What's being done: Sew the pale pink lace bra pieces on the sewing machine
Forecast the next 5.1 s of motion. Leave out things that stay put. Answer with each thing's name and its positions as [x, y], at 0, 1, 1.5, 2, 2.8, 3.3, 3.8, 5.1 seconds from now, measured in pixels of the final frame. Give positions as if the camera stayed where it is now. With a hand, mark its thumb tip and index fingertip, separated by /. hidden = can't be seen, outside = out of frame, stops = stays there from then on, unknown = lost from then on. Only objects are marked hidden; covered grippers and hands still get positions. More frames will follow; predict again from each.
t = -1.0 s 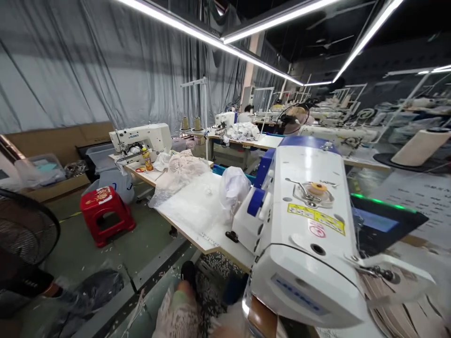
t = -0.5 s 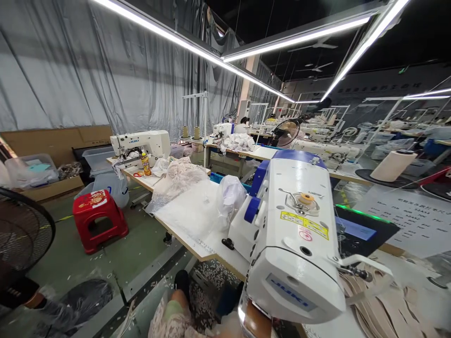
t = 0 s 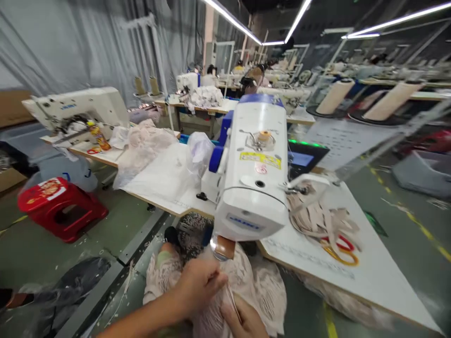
pale pink lace bra: [217, 305] [237, 251] [233, 258] [235, 270] [246, 285] [237, 281] [239, 274] [239, 274]
left hand: [223, 278]/[212, 288] [213, 230]/[221, 227] [204, 233]/[203, 227] [216, 298]/[205, 262] [228, 318]/[234, 286] [171, 289]/[172, 268] unknown

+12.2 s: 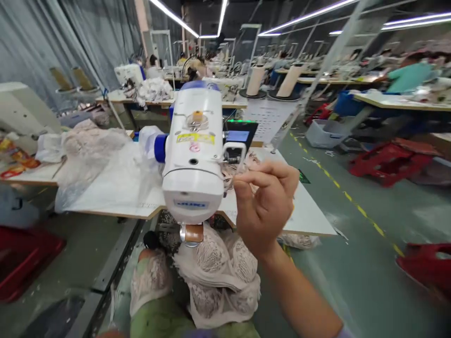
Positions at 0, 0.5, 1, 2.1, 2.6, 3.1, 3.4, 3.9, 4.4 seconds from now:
right hand: [238, 182]/[232, 181] [233, 207]/[228, 212] [259, 192]/[247, 196] [241, 159]/[242, 148] [230, 157]/[226, 158] [260, 144]/[268, 123] [238, 174]/[243, 154] [222, 157]/[221, 163] [243, 151]/[236, 144]

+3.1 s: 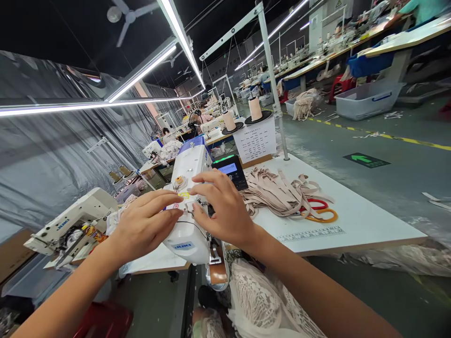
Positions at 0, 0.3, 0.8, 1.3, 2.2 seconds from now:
left hand: [174, 216]/[183, 215] [176, 218]/[183, 215] [177, 217]/[184, 214] [176, 218]/[184, 214] [193, 247]/[200, 254]
right hand: [202, 202]/[192, 196] [207, 219]/[202, 206] [196, 209]/[197, 213] [202, 204]/[195, 202] [211, 243]/[202, 232]

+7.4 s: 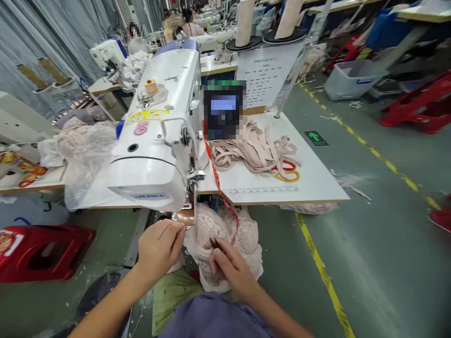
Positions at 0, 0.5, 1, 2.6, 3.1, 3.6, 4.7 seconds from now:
black thread snips on a red ribbon: [215, 246] [189, 235] [212, 233] [232, 222] [195, 230] hidden hidden
left hand: [181, 229]/[183, 229] [179, 232]/[182, 234] [171, 212]/[165, 226] [181, 223]/[183, 226] [188, 228]/[189, 235] [178, 213]/[176, 229] [179, 210]/[173, 224]
right hand: [219, 241]/[209, 247] [195, 228]/[189, 245] [202, 231]/[201, 239] [230, 219]/[224, 230] [200, 223]/[197, 240] [253, 221]/[256, 213] [191, 212]/[182, 208]

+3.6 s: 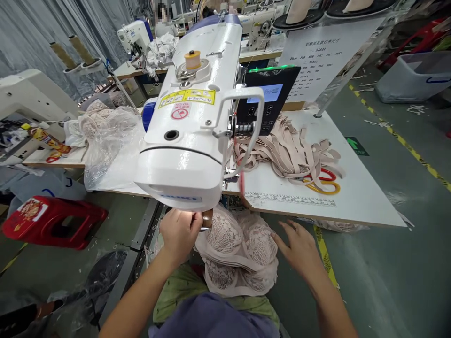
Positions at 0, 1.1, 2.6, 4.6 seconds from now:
pale pink lace bra: [240, 279] [240, 279] [247, 278] [213, 268]
left hand: [195, 210]/[191, 227] [198, 208]/[189, 221] [234, 279]/[239, 267] unknown
right hand: [275, 231]/[278, 221] [211, 212]/[201, 207] [276, 271]/[270, 262] [223, 316]/[207, 275]

